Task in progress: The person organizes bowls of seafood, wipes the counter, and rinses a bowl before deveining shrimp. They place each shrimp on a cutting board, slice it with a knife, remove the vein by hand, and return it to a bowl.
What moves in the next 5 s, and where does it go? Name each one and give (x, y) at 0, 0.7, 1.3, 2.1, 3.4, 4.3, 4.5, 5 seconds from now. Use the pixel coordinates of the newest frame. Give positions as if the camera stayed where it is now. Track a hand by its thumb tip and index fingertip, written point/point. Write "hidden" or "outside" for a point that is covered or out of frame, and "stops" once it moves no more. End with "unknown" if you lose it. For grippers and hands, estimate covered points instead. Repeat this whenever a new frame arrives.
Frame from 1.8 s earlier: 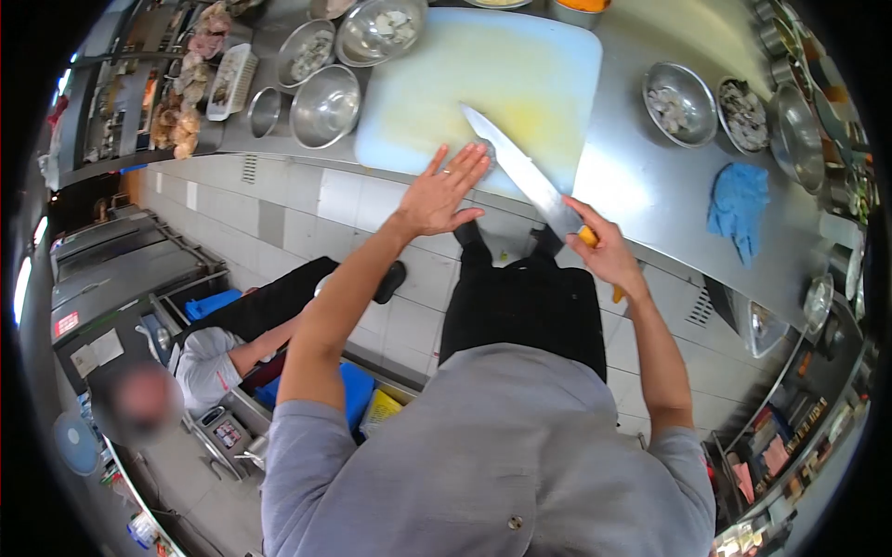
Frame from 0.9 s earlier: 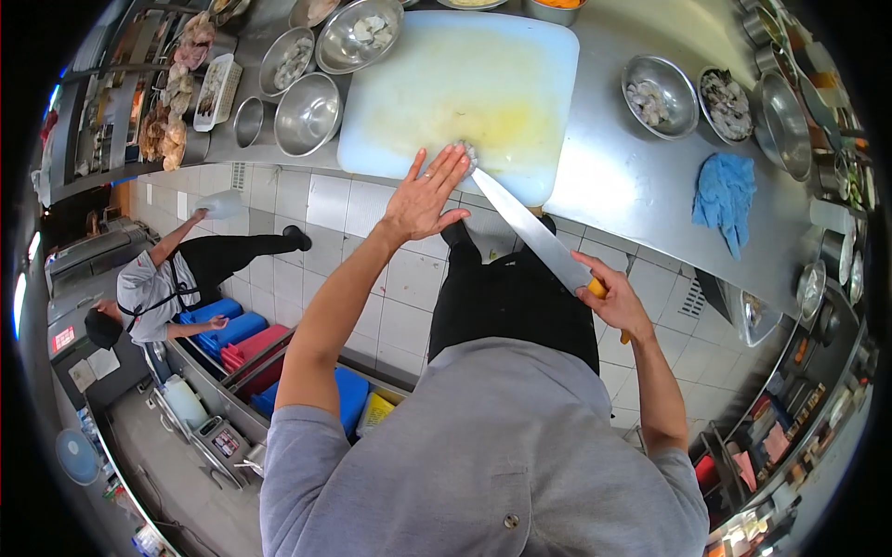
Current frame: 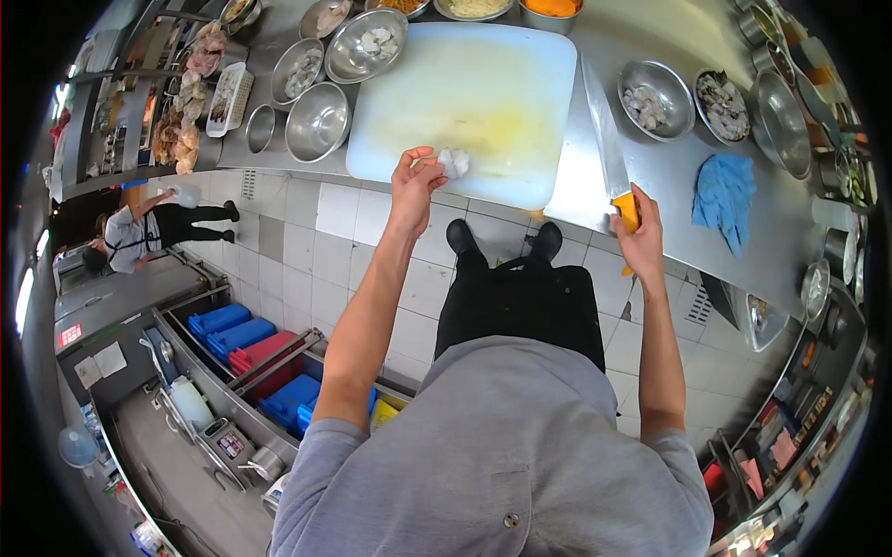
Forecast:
chef's knife with yellow handle: (613, 167) (613, 162) (617, 158) (611, 175) (546, 218) (554, 241) (555, 253) (593, 252)
raw peeled shrimp: (453, 163) (375, 110) hidden hidden hidden hidden hidden hidden
raw peeled shrimp: hidden hidden hidden (388, 84) (478, 159) (479, 155) (480, 154) (473, 144)
left hand: (439, 165)/(429, 149) (358, 107)/(351, 96) (301, 74)/(297, 73) (390, 96)/(385, 82) (477, 203)/(478, 152) unknown
right hand: (620, 216)/(632, 186) (619, 210)/(630, 189) (618, 206)/(626, 188) (613, 216)/(622, 208) (572, 253)/(570, 232) (576, 269)/(574, 247) (577, 285)/(576, 263) (612, 291)/(614, 270)

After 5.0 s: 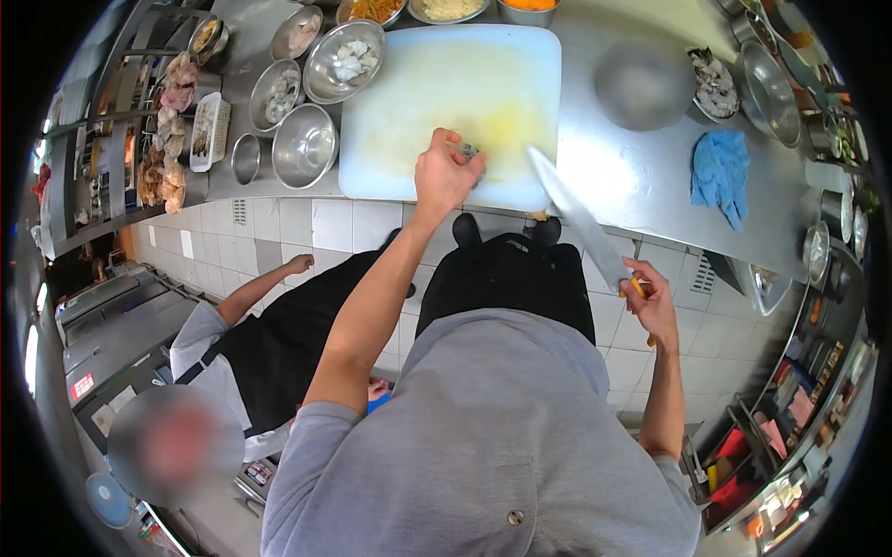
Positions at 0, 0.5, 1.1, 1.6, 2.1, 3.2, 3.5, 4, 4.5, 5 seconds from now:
chef's knife with yellow handle: (599, 246) (607, 187) (612, 187) (611, 182) (612, 177) (587, 186) (548, 203) (529, 238) (537, 251) (537, 255)
raw peeled shrimp: (468, 152) (475, 157) (468, 152) (335, 70) hidden hidden hidden hidden hidden hidden
raw peeled shrimp: hidden hidden hidden hidden hidden (280, 100) (255, 87) (436, 163) (479, 150) (499, 177)
left hand: (484, 156)/(456, 142) (477, 156)/(460, 135) (474, 152)/(459, 129) (319, 51)/(305, 54) (282, 100)/(273, 106) (275, 100)/(278, 98) (245, 79)/(252, 78) (457, 148)/(448, 152) (481, 162)/(469, 148) (474, 201)/(484, 167)
right hand: (622, 283)/(622, 261) (621, 213)/(622, 198) (625, 211)/(625, 200) (627, 209)/(627, 202) (625, 207)/(625, 202) (585, 220)/(590, 225) (544, 234)/(549, 233) (522, 263)/(523, 264) (534, 283)/(546, 269) (539, 292)/(552, 271)

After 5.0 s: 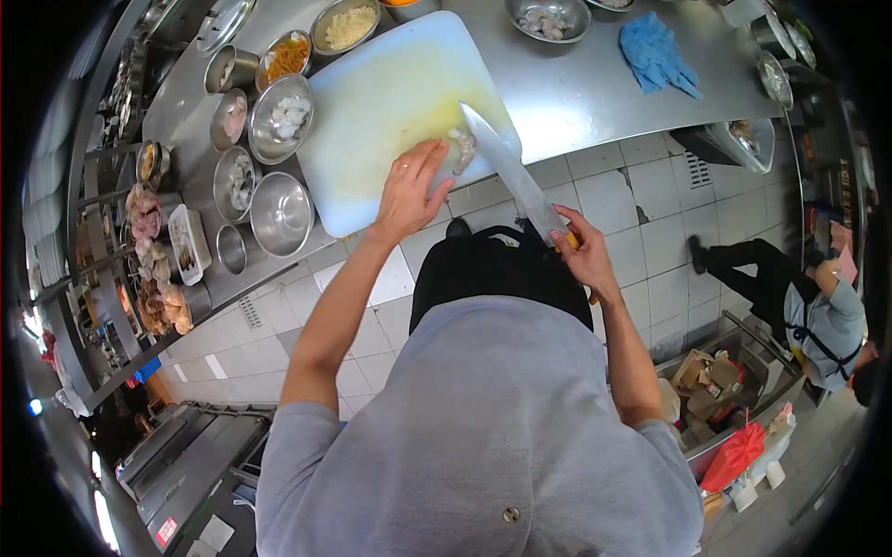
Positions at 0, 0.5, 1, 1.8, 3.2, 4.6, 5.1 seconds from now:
chef's knife with yellow handle: (534, 203) (536, 209) (525, 184) (566, 235) (556, 193) (531, 217) (531, 201)
raw peeled shrimp: (463, 148) (462, 144) (461, 141) (458, 143) (424, 142) (419, 154) (426, 154)
left hand: (452, 180)/(445, 145) (460, 197)/(466, 148) (461, 201)/(466, 148) (474, 159)/(452, 131) (442, 156)/(440, 150) (385, 167)/(385, 170) (414, 139)/(416, 135)
right hand: (553, 236)/(555, 211) (556, 241)/(555, 217) (545, 212)/(541, 185) (582, 268)/(585, 248) (568, 220)/(572, 201) (558, 242)/(558, 220) (560, 238)/(562, 217)

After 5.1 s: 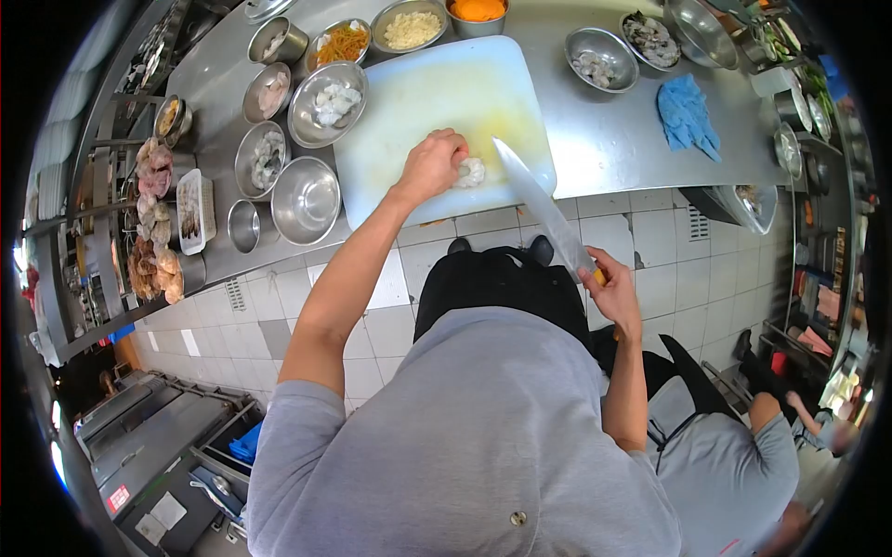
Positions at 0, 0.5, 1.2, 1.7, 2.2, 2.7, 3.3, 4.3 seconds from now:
chef's knife with yellow handle: (559, 234) (546, 249) (568, 232) (563, 237) (564, 233) (559, 229) (553, 233) (550, 238)
raw peeled shrimp: (470, 171) (459, 171) (459, 171) (459, 171) (424, 167) hidden hidden hidden
raw peeled shrimp: hidden hidden hidden hidden hidden hidden (255, 140) (476, 175)
left hand: (461, 155)/(463, 151) (347, 131)/(348, 133) (313, 209)/(314, 201) (377, 171)/(364, 170) (424, 162)/(410, 144) (256, 149)/(246, 149) (256, 136)/(249, 130) (472, 194)/(462, 169)
right hand: (581, 272)/(584, 253) (569, 280)/(570, 260) (578, 268)/(585, 248) (575, 268)/(581, 251) (578, 264)/(583, 245) (569, 258)/(576, 242) (563, 266)/(568, 250) (568, 270)/(569, 242)

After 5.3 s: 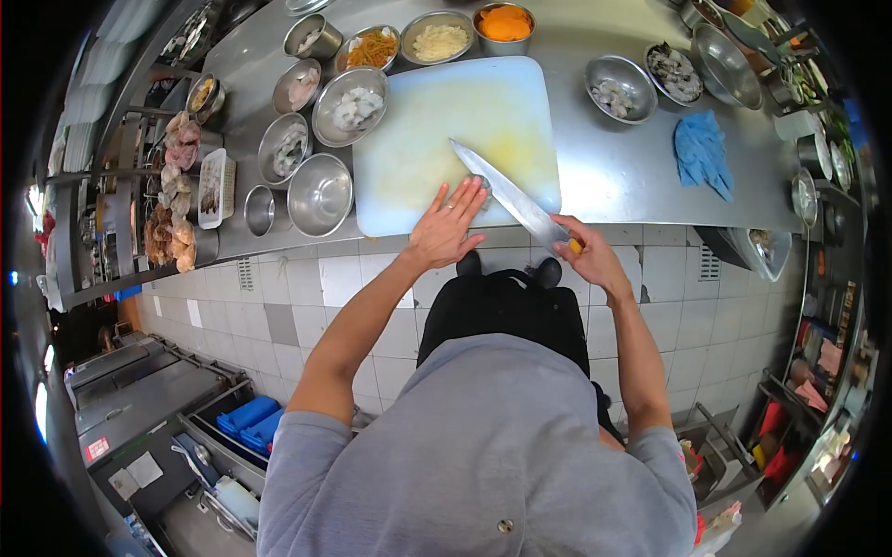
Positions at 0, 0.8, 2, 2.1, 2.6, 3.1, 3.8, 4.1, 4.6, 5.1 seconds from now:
chef's knife with yellow handle: (534, 220) (565, 279) (557, 276) (555, 274) (554, 276) (548, 268) (566, 269) (562, 272) (537, 260) (539, 252)
raw peeled shrimp: (481, 188) (482, 192) (362, 155) (333, 129) hidden hidden hidden hidden hidden hidden
raw peeled shrimp: hidden hidden hidden hidden hidden (266, 141) (439, 170) (459, 197) (467, 189) (465, 188)
left hand: (485, 238)/(483, 189) (486, 219)/(480, 184) (362, 160)/(345, 146) (341, 135)/(324, 126) (289, 166)/(285, 160) (270, 144)/(266, 138) (434, 183)/(437, 163) (460, 206)/(457, 191) (469, 236)/(472, 194) (471, 236)/(469, 192)
right hand: (555, 248)/(552, 221) (591, 312)/(589, 286) (574, 307)/(575, 279) (571, 306)/(573, 277) (564, 313)/(573, 285) (559, 307)/(568, 280) (576, 308)/(582, 281) (574, 308)/(579, 282) (552, 290)/(555, 265) (556, 283)/(557, 256)

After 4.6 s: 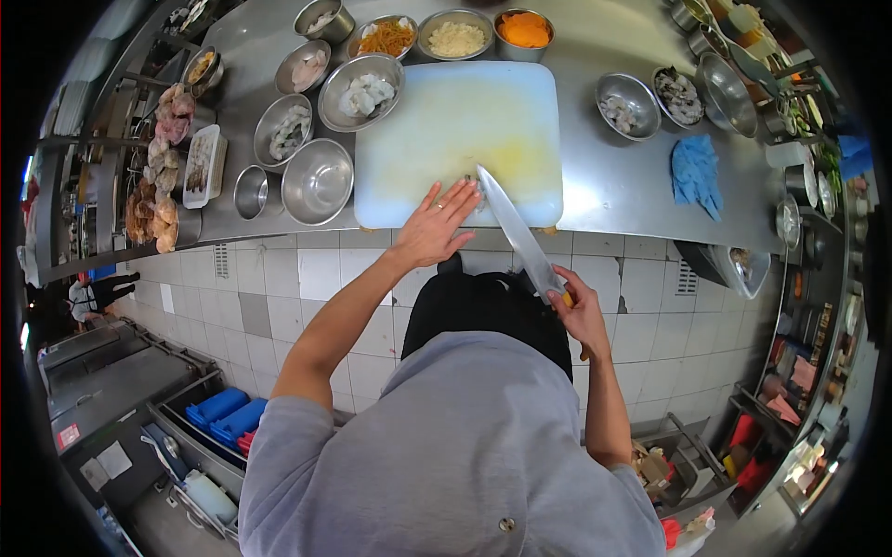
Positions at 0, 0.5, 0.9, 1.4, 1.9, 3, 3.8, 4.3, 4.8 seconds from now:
chef's knife with yellow handle: (537, 263) (539, 255) (526, 222) (551, 259) (551, 299) (513, 272) (502, 274) (509, 272) (542, 269)
raw peeled shrimp: (474, 188) (471, 186) (472, 185) (472, 185) (472, 183) (419, 190) stops
left hand: (471, 235)/(479, 193) (473, 235)/(476, 191) (473, 234)/(476, 190) (473, 235)/(476, 191) (480, 187)/(463, 168) (412, 190)/(412, 187) (373, 185)/(376, 185) (318, 190)/(319, 172) (381, 179)/(377, 166)
right hand: (550, 294)/(553, 269) (554, 287)/(556, 261) (545, 254)/(543, 227) (570, 288)/(566, 261) (569, 333)/(573, 308) (533, 308)/(535, 282) (525, 303)/(523, 276) (534, 303)/(532, 276) (559, 305)/(562, 279)

